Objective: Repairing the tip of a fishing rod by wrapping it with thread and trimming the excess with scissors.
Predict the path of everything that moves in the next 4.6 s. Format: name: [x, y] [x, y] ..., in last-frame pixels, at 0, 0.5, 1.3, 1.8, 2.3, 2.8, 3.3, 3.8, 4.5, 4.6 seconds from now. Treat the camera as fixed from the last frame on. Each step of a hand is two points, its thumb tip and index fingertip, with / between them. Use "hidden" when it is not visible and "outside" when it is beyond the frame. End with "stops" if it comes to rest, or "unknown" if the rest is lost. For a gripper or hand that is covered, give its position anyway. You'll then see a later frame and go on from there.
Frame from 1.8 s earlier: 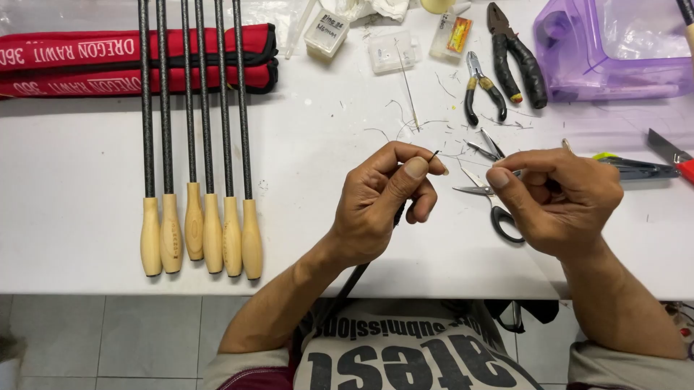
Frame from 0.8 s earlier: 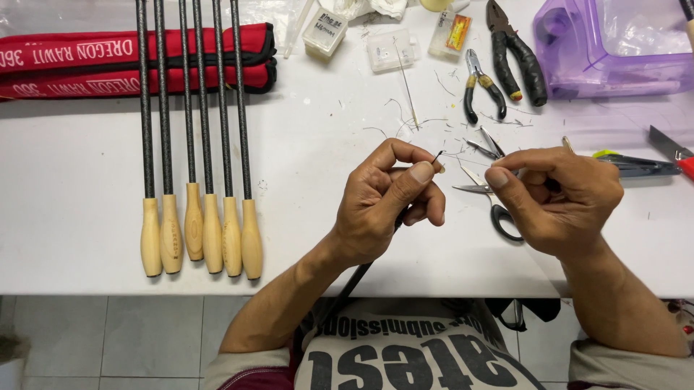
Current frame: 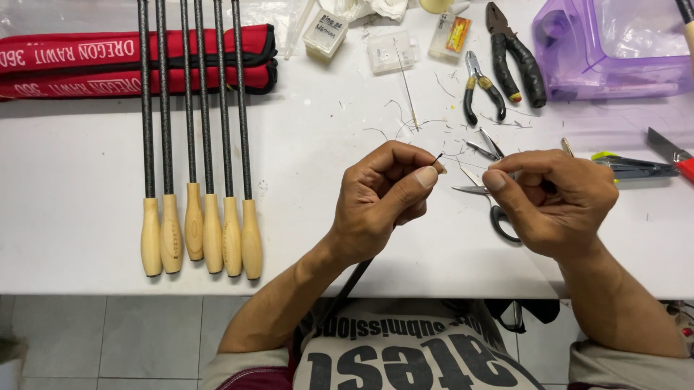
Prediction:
right hand: [491, 168]/[500, 171] [493, 166]/[503, 169] [495, 167]/[504, 169] [494, 168]/[504, 171] [492, 168]/[501, 171] [488, 171]/[497, 173] [483, 187]/[490, 184] [488, 180]/[498, 177] [481, 180]/[489, 179] [479, 181]/[487, 179]

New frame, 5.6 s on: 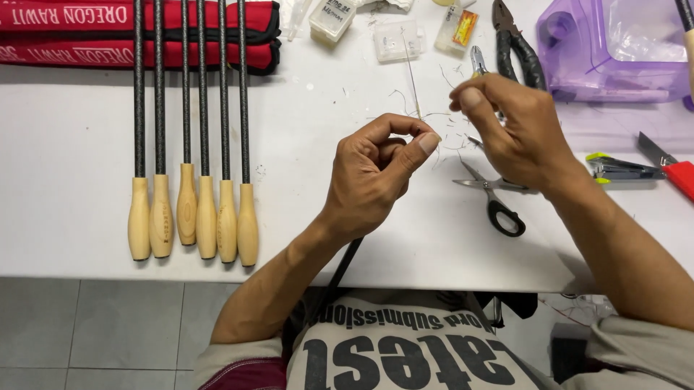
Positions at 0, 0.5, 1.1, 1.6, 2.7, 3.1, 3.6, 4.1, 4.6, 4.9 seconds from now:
long thin metal needle: [411, 74] [411, 67] [430, 47] [431, 53] [503, 133] [491, 158] [487, 157] [505, 68] [431, 46] [430, 50]
thin black thread: [437, 158] [432, 157] [422, 159] [422, 159] [436, 152] [438, 153] [439, 154] [439, 154] [431, 165] [431, 165]
right hand: [465, 93]/[454, 102] [413, 76]/[426, 90] [437, 46]/[440, 60] [435, 50]/[441, 65] [518, 136]/[523, 142] [507, 160]/[519, 155] [502, 159]/[511, 154] [516, 65]/[516, 81] [439, 44]/[442, 58] [436, 47]/[441, 60]

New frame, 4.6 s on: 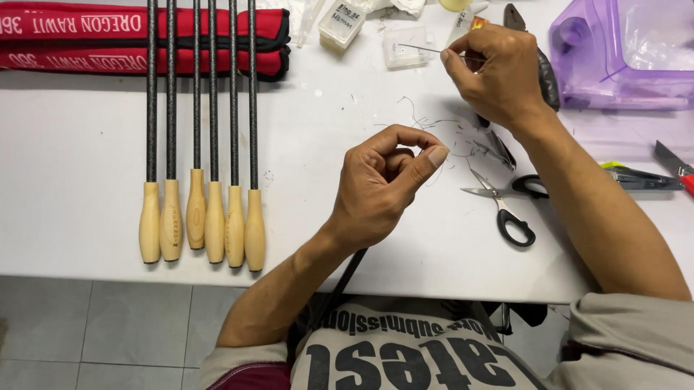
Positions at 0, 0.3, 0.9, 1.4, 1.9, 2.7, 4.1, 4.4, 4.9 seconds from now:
long thin metal needle: [441, 52] [440, 56] [477, 56] [617, 108] [572, 125] [563, 149] [511, 166] stops
thin black thread: [439, 174] [440, 174] [443, 171] [443, 169] [443, 172] [437, 150] [429, 135] stops
left hand: [441, 155]/[441, 155] [440, 155]/[440, 157] [441, 153]/[438, 155] [443, 153]/[440, 155] [443, 154]/[440, 156] [415, 158]/[422, 124] [427, 154]/[427, 124] stops
right hand: [449, 50]/[452, 64] [446, 54]/[451, 66] [477, 53]/[483, 63] [607, 100]/[610, 116] [571, 127]/[576, 134] [567, 151]/[567, 155] [519, 174]/[528, 171] stops

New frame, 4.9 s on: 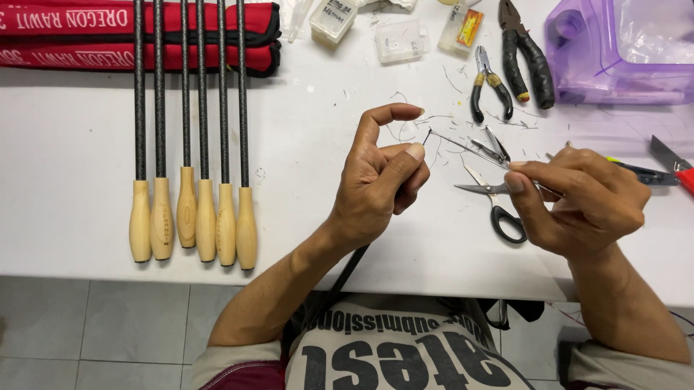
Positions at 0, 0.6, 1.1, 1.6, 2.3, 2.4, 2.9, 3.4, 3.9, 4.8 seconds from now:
long thin metal needle: [498, 164] [499, 164] [531, 123] [465, 80] [447, 64] [444, 71] stops
black-handled scissors: [499, 194] [499, 194] [499, 194] [499, 194] [499, 194] [499, 194] [501, 195] [524, 170] [499, 150] [519, 163]
thin black thread: [421, 130] [432, 136] [442, 141] [445, 132] [438, 132] [442, 132] [435, 135] [426, 122] [424, 120] [466, 172]
left hand: [417, 151]/[418, 121] [416, 150]/[419, 120] [418, 147]/[416, 123] [419, 142]/[424, 146] [416, 138]/[419, 143] [417, 139]/[421, 140] [412, 142]/[422, 140] [417, 145]/[425, 146] stops
right hand: [511, 167]/[521, 167] [513, 170]/[523, 166] [542, 129]/[542, 139] [465, 86]/[475, 102] [453, 66]/[473, 87] [466, 79]/[484, 101] [507, 226]/[512, 182] [539, 202]/[541, 151] [510, 177]/[509, 132] [527, 208]/[523, 143]

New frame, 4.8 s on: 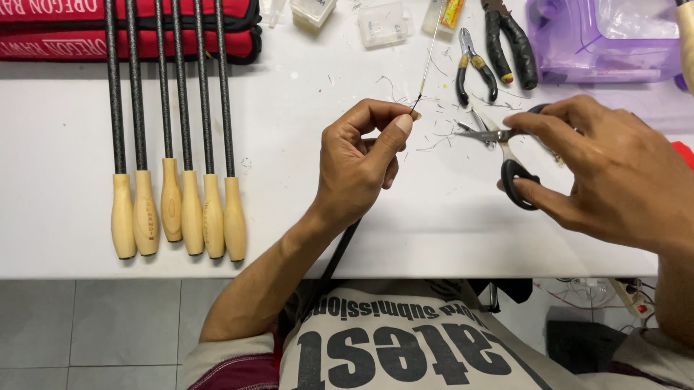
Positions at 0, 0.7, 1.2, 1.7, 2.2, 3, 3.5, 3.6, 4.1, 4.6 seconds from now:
black fishing rod with wooden handle: [351, 229] [351, 226] [350, 225] [355, 217] [353, 219] [277, 127] [51, 87] [63, 85] [95, 81] [95, 81]
black-handled scissors: [510, 139] [509, 184] stops
left hand: [404, 120]/[412, 124] [400, 116]/[409, 118] [404, 110]/[409, 106] [419, 97]/[402, 88] [390, 140]/[370, 128] [243, 214]/[252, 196] [61, 130]/[60, 126] [74, 127]/[70, 123] [103, 126]/[98, 120] [99, 128]/[95, 124]
right hand: [518, 184]/[513, 119] [441, 248]/[423, 213] [335, 236]/[339, 264] [345, 215]/[338, 251] [374, 157]/[362, 203] [370, 153]/[350, 186] [429, 191]/[413, 212] [439, 185]/[418, 204] [435, 183]/[418, 197] [443, 184]/[425, 196]

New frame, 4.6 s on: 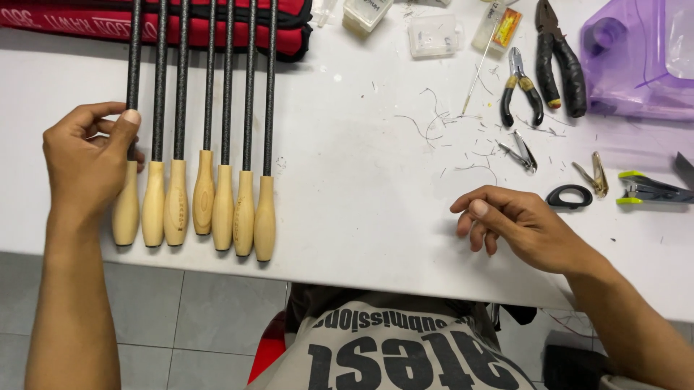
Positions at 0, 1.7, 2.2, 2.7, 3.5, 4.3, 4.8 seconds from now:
black fishing rod with wooden handle: hidden outside [498, 56] [373, 88] [384, 225] [397, 228] [395, 229]
left hand: [134, 113]/[130, 108] [451, 103]/[450, 92] unknown
right hand: [476, 205]/[453, 215] outside [573, 207]/[540, 178] [367, 254]/[352, 232] [482, 166]/[476, 147] [513, 164]/[544, 121] [518, 150]/[524, 113]

